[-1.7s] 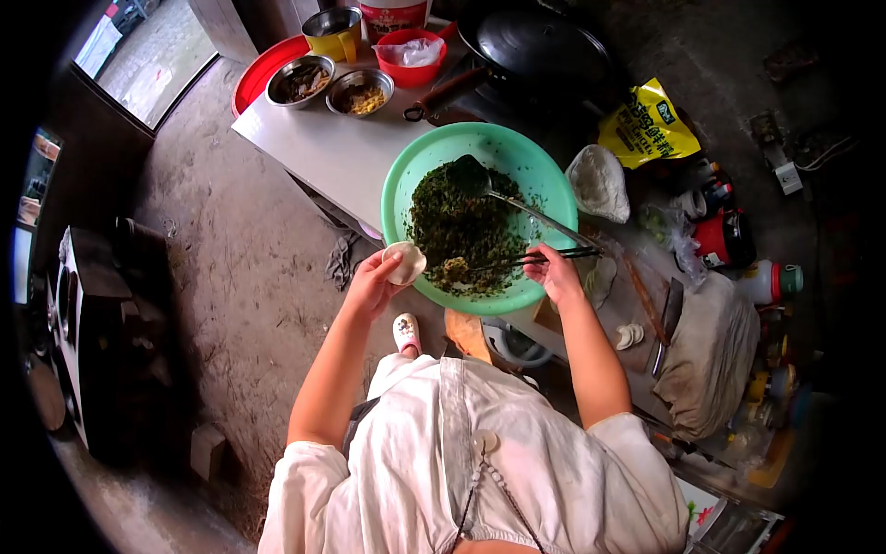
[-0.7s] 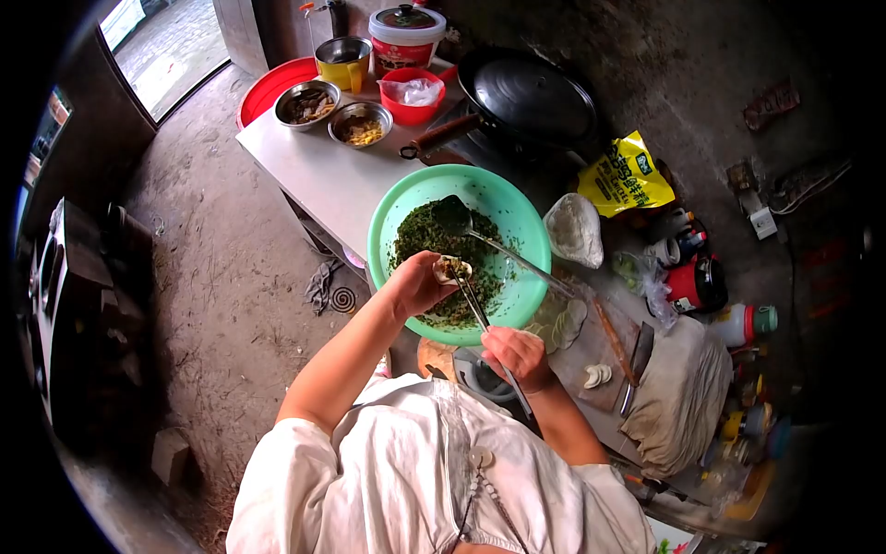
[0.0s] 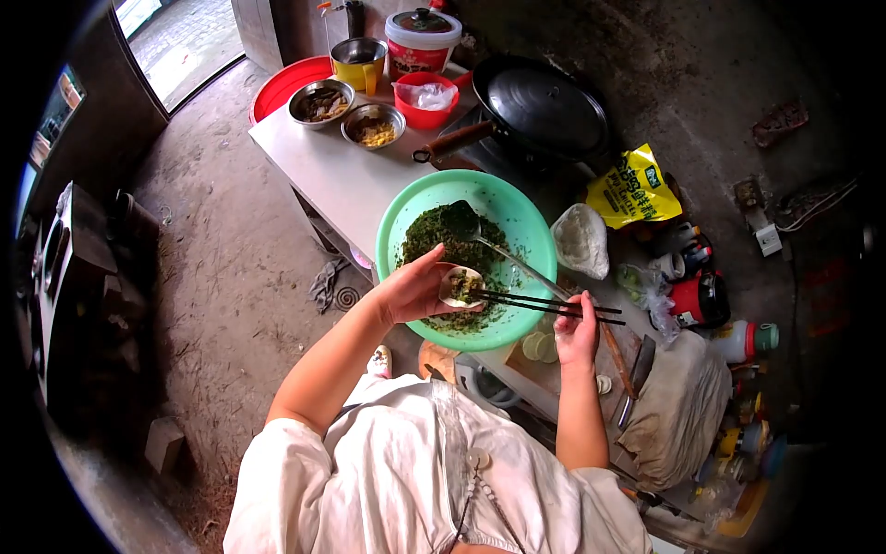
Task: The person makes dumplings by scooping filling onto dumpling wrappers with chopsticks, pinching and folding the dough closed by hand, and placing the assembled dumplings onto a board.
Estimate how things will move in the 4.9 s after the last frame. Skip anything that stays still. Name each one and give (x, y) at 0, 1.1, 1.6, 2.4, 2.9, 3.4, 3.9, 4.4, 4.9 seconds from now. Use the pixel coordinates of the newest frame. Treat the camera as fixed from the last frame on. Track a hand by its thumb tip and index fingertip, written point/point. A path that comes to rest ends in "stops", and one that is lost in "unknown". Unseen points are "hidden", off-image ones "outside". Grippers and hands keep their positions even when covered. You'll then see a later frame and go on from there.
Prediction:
pair of black chopsticks: (547, 305) (551, 317) (545, 313) (494, 350) (480, 372) stops
dumpling wrapper with filling: (461, 287) (464, 295) (466, 295) (417, 270) (464, 296) (470, 298) (477, 292) (482, 302) (493, 312)
left hand: (442, 241)/(480, 272) (452, 256)/(480, 286) (451, 251)/(484, 285) (387, 235)/(430, 256) (435, 251)/(479, 279) (472, 302)/(484, 285) (466, 292)/(482, 272) (477, 304)/(491, 279) (484, 320)/(497, 282)
right hand: (589, 294)/(576, 301) (587, 301)/(567, 309) (580, 301)/(563, 308) (474, 334)/(477, 328) (479, 322)/(483, 315) (491, 287)/(496, 285) (501, 301)/(506, 286) (501, 312)/(509, 295) (503, 314)/(511, 301)

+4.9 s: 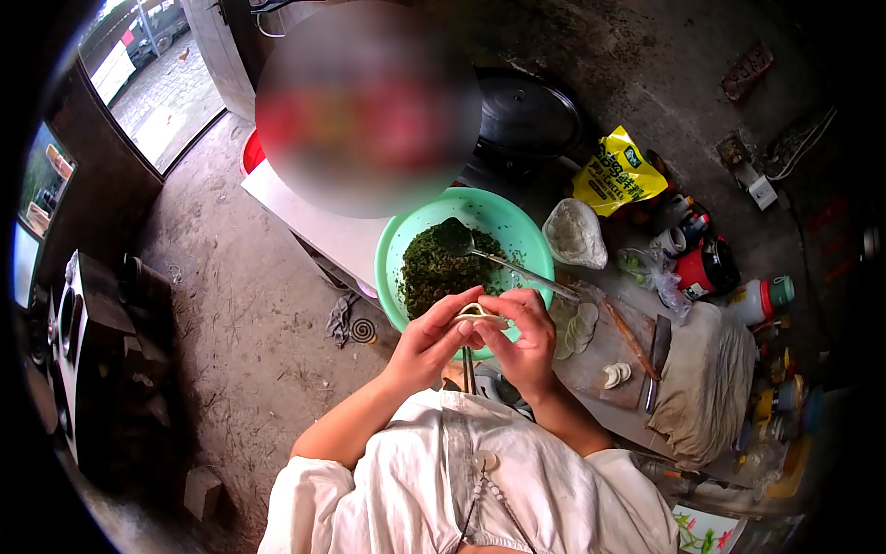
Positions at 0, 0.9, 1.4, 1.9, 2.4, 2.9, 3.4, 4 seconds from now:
dumpling wrapper with filling: (476, 316) (462, 327) (464, 336) (471, 338) (470, 347) (469, 355) (471, 362) (472, 350)
left hand: (469, 325)/(478, 288) (464, 353)/(468, 278) (464, 359)/(476, 286) (477, 353)/(485, 327) (477, 363)/(484, 338) (474, 369)/(478, 351) (477, 366)/(481, 362) (477, 351)/(481, 343)
right hand: (485, 316)/(491, 303) (473, 334)/(478, 321) (469, 339)/(471, 329) (480, 339)/(487, 329) (473, 349)/(476, 339) (471, 350)/(473, 347) (482, 346)/(493, 344) (485, 336)/(501, 341)

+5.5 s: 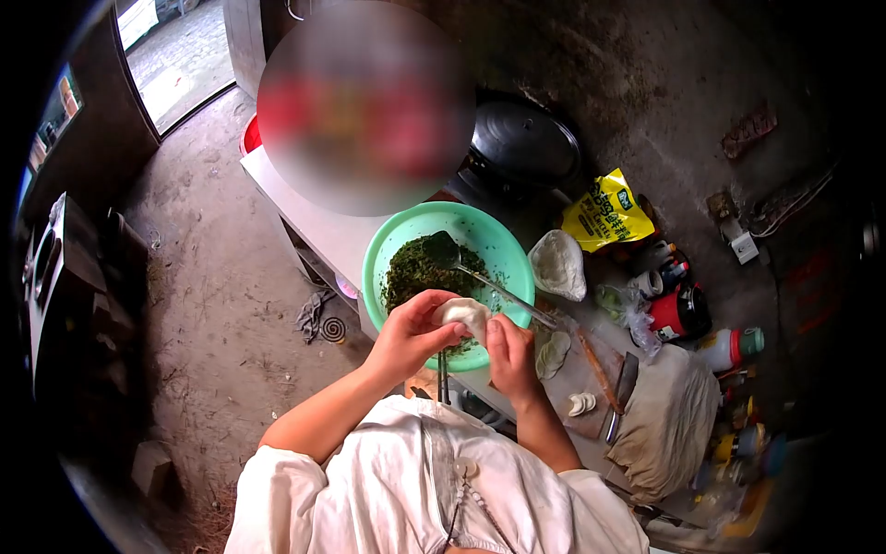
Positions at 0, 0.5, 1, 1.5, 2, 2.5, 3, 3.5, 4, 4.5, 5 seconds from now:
dumpling wrapper with filling: (464, 317) (463, 309) (460, 318) (459, 326) (459, 328) (455, 338) (465, 336) (464, 357) (581, 367) (581, 382) (581, 382)
left hand: (462, 327)/(463, 302) (456, 322)/(452, 292) (454, 319)/(455, 301) (457, 321)/(459, 302) (458, 322)/(464, 317) (456, 329)/(460, 327) (462, 338)/(468, 333) (460, 304)/(487, 324) (472, 309)/(488, 329) (439, 315)/(458, 333) (443, 312)/(460, 332)
right hand: (491, 321)/(490, 337) (491, 321)/(489, 339) (483, 324)/(485, 337) (481, 324)/(487, 340) (480, 323)/(485, 338) (473, 323)/(476, 334) (459, 342)/(475, 327) (475, 362)/(475, 341) (586, 370)/(588, 361) (570, 340)/(576, 343) (568, 342)/(572, 340)

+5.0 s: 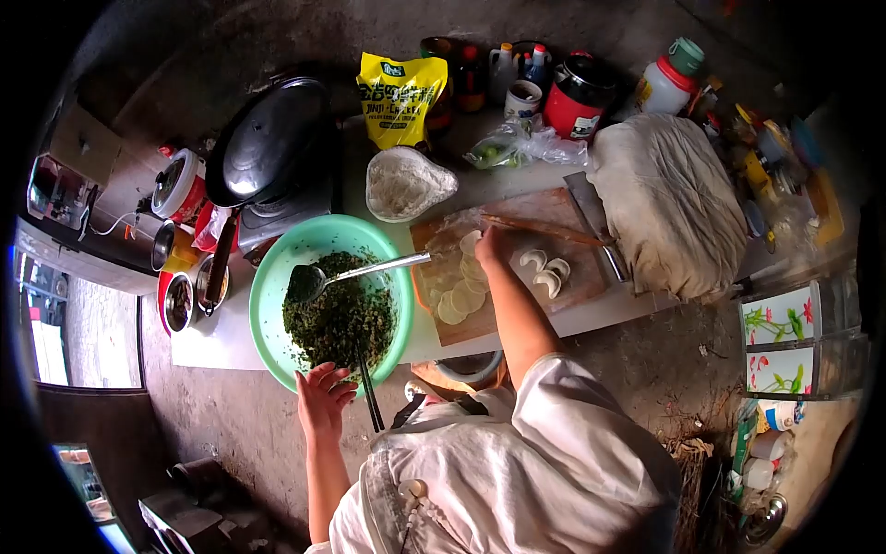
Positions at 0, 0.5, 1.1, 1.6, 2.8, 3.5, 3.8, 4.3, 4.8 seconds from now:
pair of black chopsticks: (365, 379) (365, 379) (372, 392) (389, 296) (367, 321) (365, 322) (379, 309) (379, 305) (350, 399)
round dumpling wrapper: (472, 244) (356, 371) (277, 411) (291, 406) (298, 400) (298, 399) (299, 397) (311, 369) (298, 360)
left hand: (296, 372)/(330, 366) (307, 359)/(347, 354) (266, 406)/(279, 397) (279, 399)/(289, 393) (287, 394)/(297, 386) (287, 394)/(297, 386) (294, 398)/(296, 384) (315, 375)/(313, 355) (298, 358)/(299, 348)
right hand: (485, 235)/(488, 228) (362, 355)/(364, 348) (355, 396)/(344, 388) (379, 278)/(384, 284) (351, 310)/(354, 320) (359, 300)/(359, 313) (374, 286)/(372, 300) (376, 285)/(373, 299) (346, 418)/(336, 407)

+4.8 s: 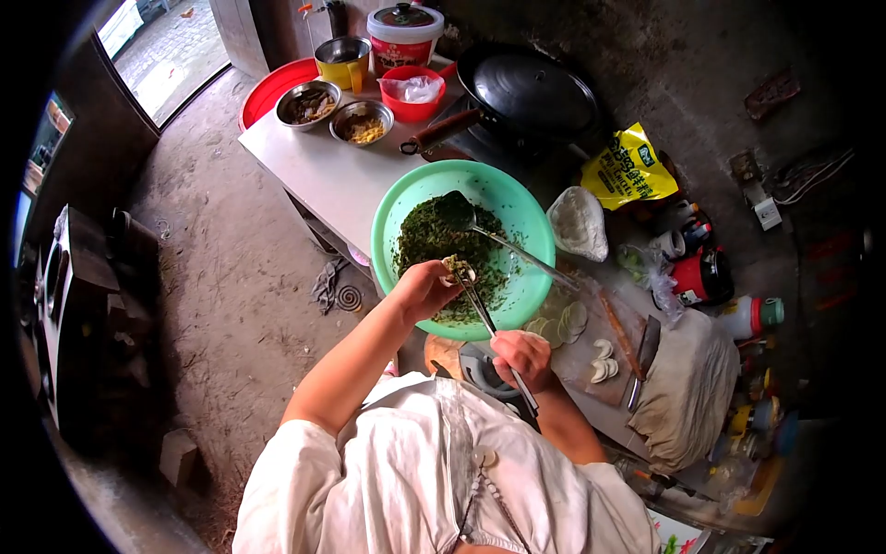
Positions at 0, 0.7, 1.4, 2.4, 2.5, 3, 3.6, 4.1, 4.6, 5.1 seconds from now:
pair of black chopsticks: (497, 342) (546, 297) (537, 294) (528, 293) (532, 295) (532, 292) (549, 290) (550, 288) (556, 287) (558, 287)
round dumpling wrapper: (458, 271) (455, 279) (452, 285) (445, 282) (445, 280) (454, 286) (434, 279) stops
left hand: (450, 267)/(458, 261) (430, 243)/(465, 262) (423, 249)/(460, 270) (418, 245)/(458, 265) (419, 246)/(456, 265) (422, 245)/(464, 264) (399, 241)/(442, 259) stops
right hand: (491, 356)/(496, 342) (586, 285)/(566, 293) (580, 288)/(565, 294) (570, 281)/(556, 290) (576, 280)/(558, 290) (571, 283)/(558, 290) (598, 284)/(578, 289) (606, 283)/(586, 289) (613, 282)/(589, 287) (612, 277)/(588, 285)

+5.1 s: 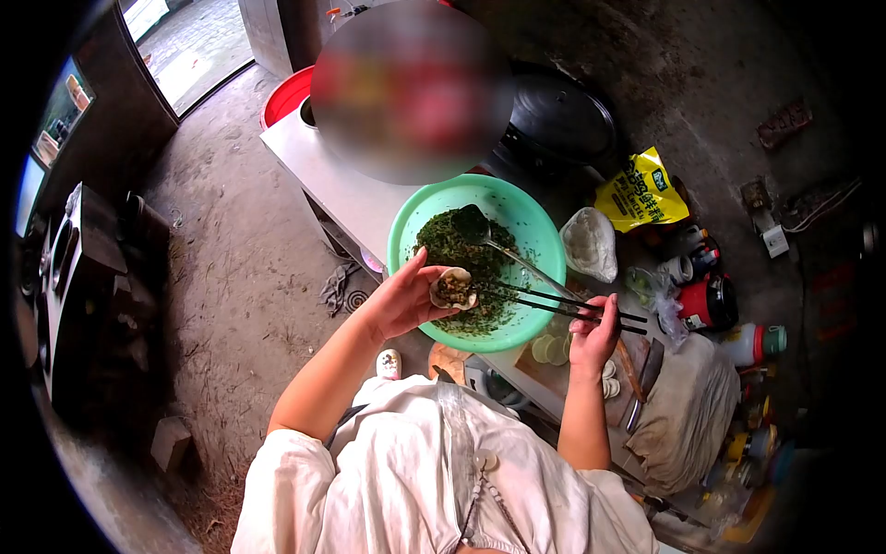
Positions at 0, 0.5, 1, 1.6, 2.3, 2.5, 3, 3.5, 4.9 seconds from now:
pair of black chopsticks: (568, 305) (578, 304) (553, 312) (546, 311) (546, 310) (541, 309) (514, 351) (476, 359) (476, 359)
round dumpling wrapper: (453, 289) (450, 288) (458, 296) (457, 297) (459, 297) (461, 297) (429, 274) (478, 305) (505, 312)
left hand: (423, 249)/(463, 270) (419, 249)/(460, 270) (431, 254)/(469, 277) (426, 255)/(468, 279) (431, 257)/(471, 280) (434, 257)/(474, 280) (395, 244)/(436, 258) (455, 284)/(491, 283) (484, 308)/(500, 292)
right hand: (620, 298)/(597, 304) (623, 301)/(602, 303) (603, 292)/(584, 303) (600, 296)/(584, 305) (591, 295)/(576, 304) (585, 295)/(574, 304) (498, 337)/(497, 334) (495, 326)/(502, 321) (524, 322)/(526, 310)

